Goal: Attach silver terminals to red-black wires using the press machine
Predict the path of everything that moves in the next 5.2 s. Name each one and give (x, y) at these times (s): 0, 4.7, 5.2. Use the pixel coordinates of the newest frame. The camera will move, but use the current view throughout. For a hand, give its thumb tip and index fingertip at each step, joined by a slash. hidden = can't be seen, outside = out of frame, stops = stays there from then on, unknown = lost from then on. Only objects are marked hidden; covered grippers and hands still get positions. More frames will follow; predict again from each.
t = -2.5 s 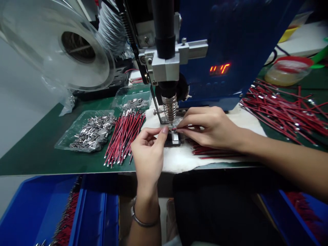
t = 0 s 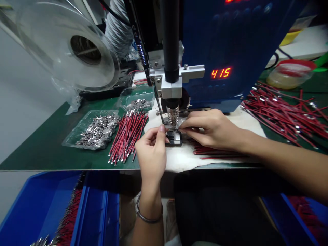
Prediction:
right hand: (185, 130)/(180, 132) (242, 155)/(236, 122) (247, 158)/(237, 125)

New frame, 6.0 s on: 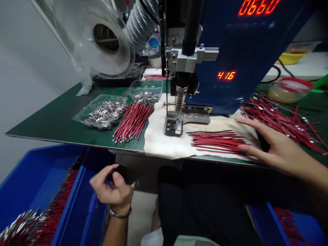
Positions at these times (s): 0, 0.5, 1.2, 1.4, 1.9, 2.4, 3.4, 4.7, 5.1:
red-black wire pair: hidden (193, 122) (193, 122) (192, 122) (188, 119) (185, 119) (184, 121) (182, 119) (182, 119)
small silver terminal: hidden hidden hidden hidden (155, 105) (174, 114) (176, 117) stops
left hand: (115, 172)/(112, 167) (106, 113)/(104, 111) (118, 114)/(110, 113) (110, 108)/(105, 109) (152, 104)/(155, 107) (173, 112)/(170, 115) (174, 115)/(171, 118) stops
right hand: (239, 145)/(236, 120) (201, 129)/(199, 129) (200, 128)/(198, 131) (202, 124)/(196, 128) (189, 118)/(190, 120) (188, 121)/(183, 121) (186, 122)/(184, 123) stops

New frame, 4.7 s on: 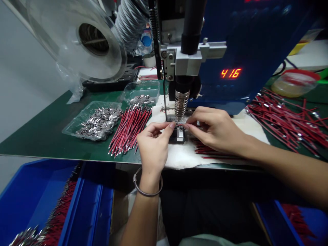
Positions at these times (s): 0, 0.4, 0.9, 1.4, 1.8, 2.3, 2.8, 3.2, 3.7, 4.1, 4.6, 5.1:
red-black wire pair: (184, 124) (184, 124) (185, 126) (185, 125) (184, 125) (184, 126) (184, 126) (185, 126) (184, 125) (185, 126) (193, 127) (193, 127)
left hand: (176, 123)/(173, 124) (176, 123)/(172, 124) (176, 123)/(172, 124) (176, 123)/(172, 124) (176, 123)/(173, 125) (175, 122)/(171, 125) (175, 121)/(172, 125) (175, 120)/(173, 126) (173, 119)/(173, 127) (177, 122)/(173, 125) (170, 121)/(164, 123) (169, 121)/(164, 126)
right hand: (186, 126)/(187, 128) (187, 126)/(187, 127) (187, 126)/(187, 129) (187, 126)/(188, 128) (187, 126)/(186, 127) (187, 126)/(185, 127) (190, 128)/(183, 129) (190, 127)/(184, 127) (190, 127)/(185, 128) (189, 127)/(183, 128) (202, 131)/(197, 132) (203, 128)/(198, 132)

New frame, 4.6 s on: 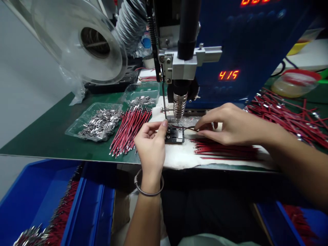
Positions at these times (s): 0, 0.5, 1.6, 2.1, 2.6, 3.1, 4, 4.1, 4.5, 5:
red-black wire pair: (192, 128) (193, 128) (188, 128) (184, 128) stops
left hand: (169, 122)/(164, 124) (168, 122)/(163, 127) (173, 124)/(169, 129) stops
right hand: (201, 132)/(196, 133) (202, 129)/(197, 133) (192, 129)/(189, 131) (188, 130)/(183, 131) stops

